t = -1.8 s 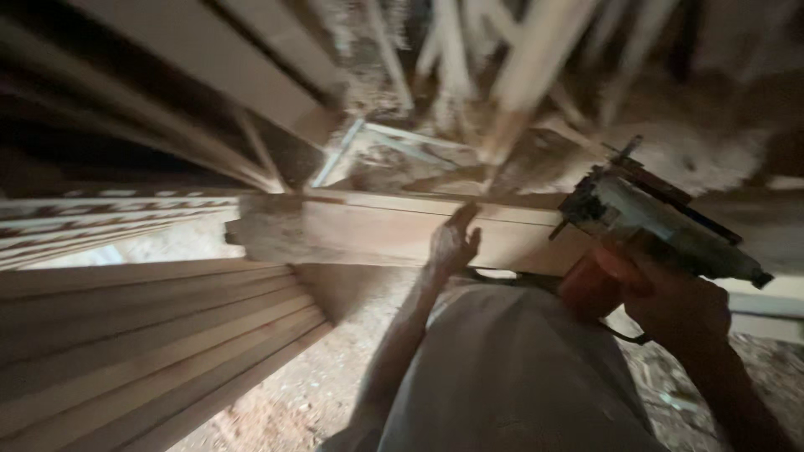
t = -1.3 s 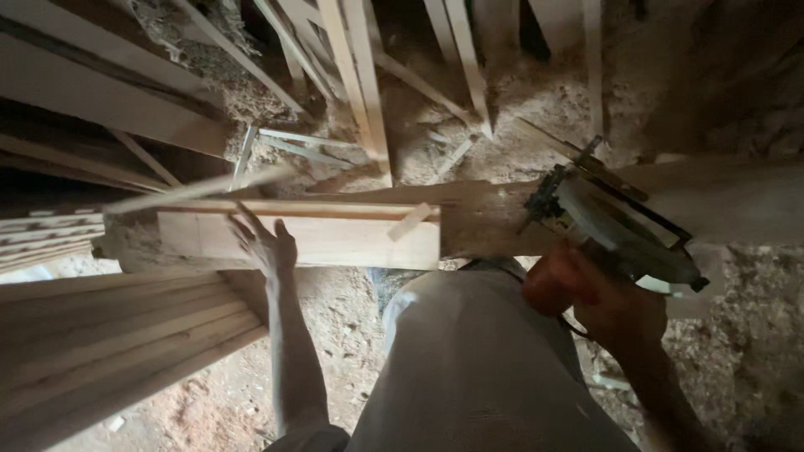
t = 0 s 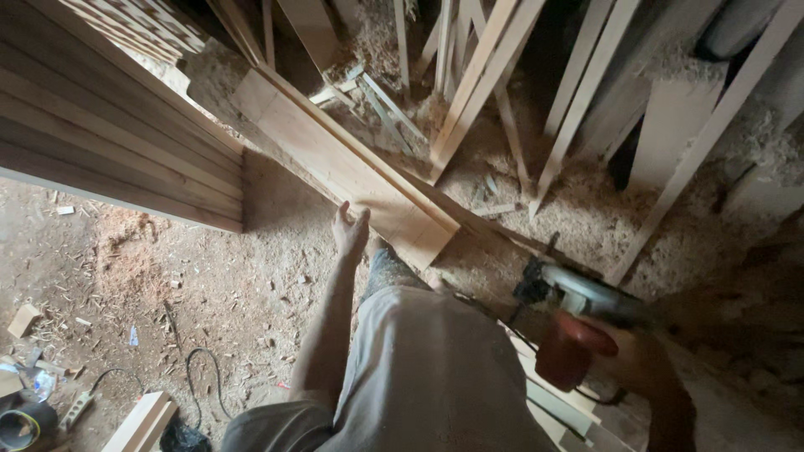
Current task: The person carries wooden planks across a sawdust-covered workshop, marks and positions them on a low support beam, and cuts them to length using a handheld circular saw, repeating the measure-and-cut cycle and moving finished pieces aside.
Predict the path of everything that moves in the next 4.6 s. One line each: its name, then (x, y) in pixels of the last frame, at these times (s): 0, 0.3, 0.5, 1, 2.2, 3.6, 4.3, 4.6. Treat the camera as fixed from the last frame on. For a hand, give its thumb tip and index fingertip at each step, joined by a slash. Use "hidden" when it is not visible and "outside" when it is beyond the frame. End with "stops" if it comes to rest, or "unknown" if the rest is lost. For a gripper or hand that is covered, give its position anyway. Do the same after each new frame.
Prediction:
red and grey circular saw: (578, 314) (577, 316) (576, 320) (577, 334) stops
pale wooden plank: (345, 169) (343, 170) (343, 172) (336, 182) outside (542, 445) stops
left hand: (368, 208)/(346, 199) (353, 168)/(316, 169) (364, 135)/(329, 141) (349, 156)/(292, 170) (431, 392)/(440, 389) (365, 384)/(363, 366) (365, 393)/(364, 380) (363, 393)/(359, 374)
right hand: (583, 354)/(580, 319) (585, 353)/(595, 317) (555, 355)/(586, 339) (405, 328)/(434, 312) outside outside outside outside

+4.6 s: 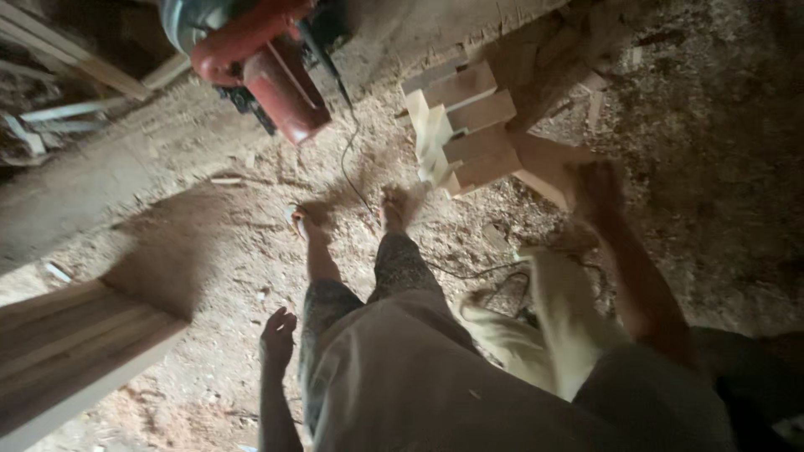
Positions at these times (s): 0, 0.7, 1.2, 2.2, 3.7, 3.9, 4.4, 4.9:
red and grey circular saw: (251, 53) (251, 53) (251, 53) (251, 53) (244, 37) (289, 33) (235, 88) (191, 177)
pale wooden plank with a knot: (553, 169) (580, 332) (465, 305) (200, 230) outside outside outside outside
left hand: (295, 309)/(285, 301) (457, 292)/(453, 250) (482, 292)/(479, 254) (180, 248)/(187, 207) (181, 148)/(145, 120) (231, 139)/(233, 133) (199, 214)/(204, 214) (152, 190)/(149, 208)
right hand: (575, 191)/(571, 164) (610, 338)/(607, 300) (469, 395)/(461, 345) (446, 157)/(432, 157) (259, 73)/(236, 18) (306, 60)/(302, 39) (246, 145)/(227, 110) (130, 239)/(89, 202)

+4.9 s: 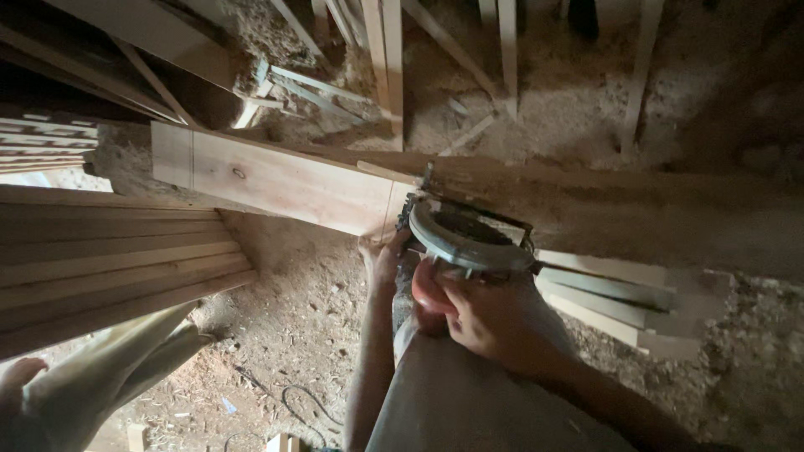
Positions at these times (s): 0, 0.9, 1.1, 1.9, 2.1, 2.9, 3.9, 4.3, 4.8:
red and grey circular saw: (459, 251) (453, 248) (444, 249) (345, 217) (317, 209) (278, 190) (260, 195) (222, 184) (170, 171)
left hand: (407, 233)/(376, 232) (403, 240)/(398, 238) (394, 238)/(382, 232) (311, 213)/(310, 208) (299, 219)/(301, 197) (247, 178)/(258, 179) (235, 189)/(232, 181) (198, 182)/(187, 173) (159, 168)/(169, 166)
right hand: (448, 316)/(439, 275) (442, 303)/(439, 283) (430, 301)/(428, 283) (309, 275)/(317, 247) (281, 257)/(285, 242) (233, 233)/(232, 213) (181, 232)/(195, 203) (142, 229)/(155, 196) (107, 216)/(93, 193)

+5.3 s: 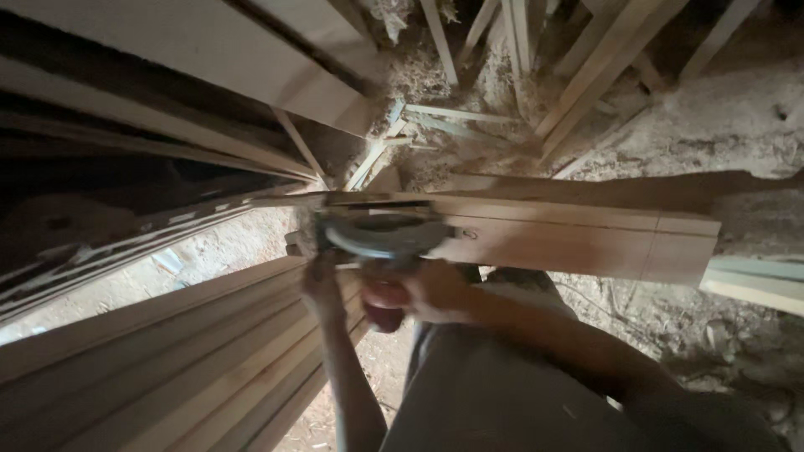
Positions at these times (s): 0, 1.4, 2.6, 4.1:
red and grey circular saw: (381, 249) outside outside outside
pale wooden plank with a knot: (521, 235) (570, 238) (548, 232) (578, 312)
left hand: (326, 256)/(332, 251) (606, 199)/(596, 187) (592, 231)/(576, 219) (532, 244)/(528, 247)
right hand: (388, 301)/(367, 280) outside outside (639, 343)/(655, 303)

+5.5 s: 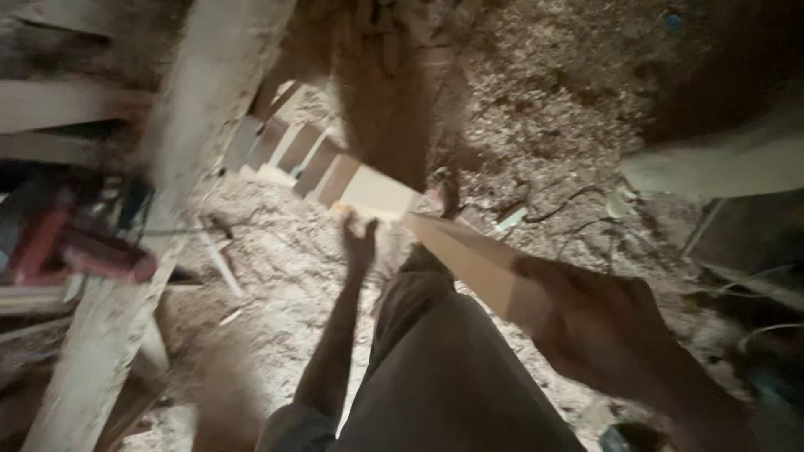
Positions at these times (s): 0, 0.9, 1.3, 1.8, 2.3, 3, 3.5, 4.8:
pale wooden plank: (371, 195) (411, 202) (461, 158) (508, 83) (526, 76) (554, 44) outside outside
pale wooden plank with a knot: (477, 264) (635, 39) outside outside outside outside stops
left hand: (378, 211)/(348, 200) (441, 173)/(413, 158) (519, 107)/(490, 96) (576, 23)/(548, 13) (602, 12)/outside outside outside (445, 147)/(426, 155)
right hand: (541, 320)/(521, 260) outside outside outside outside outside outside outside

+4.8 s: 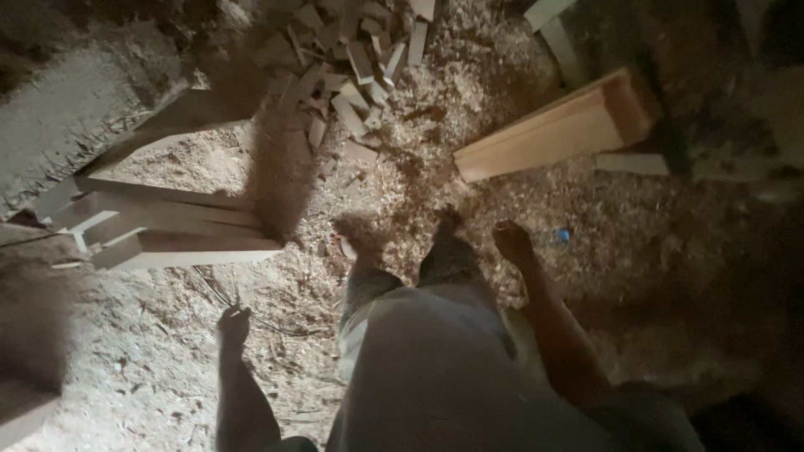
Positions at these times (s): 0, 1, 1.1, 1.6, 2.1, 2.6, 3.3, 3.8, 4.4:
short pale wooden plank: (188, 254) (204, 276) (221, 292) (295, 266) (456, 206) (511, 168) (526, 151) stops
short pale wooden plank: (176, 236) (176, 236) (176, 236) (176, 236) (176, 236) (176, 236) (176, 236) (176, 236) (249, 253)
left hand: (253, 295)/(239, 288) (153, 298)/(136, 278) (176, 316)/(146, 293) (288, 280)/(287, 266) (465, 244)/(464, 215) (376, 280)/(358, 261) (263, 278)/(242, 265) (150, 253)/(109, 215) (233, 271)/(234, 247)
right hand: (487, 225)/(488, 224) (324, 255)/(335, 245) (336, 258)/(344, 254) (314, 290)/(299, 251) (462, 236)/(464, 223) (538, 171)/(544, 144) (428, 208)/(440, 185) (348, 248)/(358, 235) (330, 247)/(337, 232)

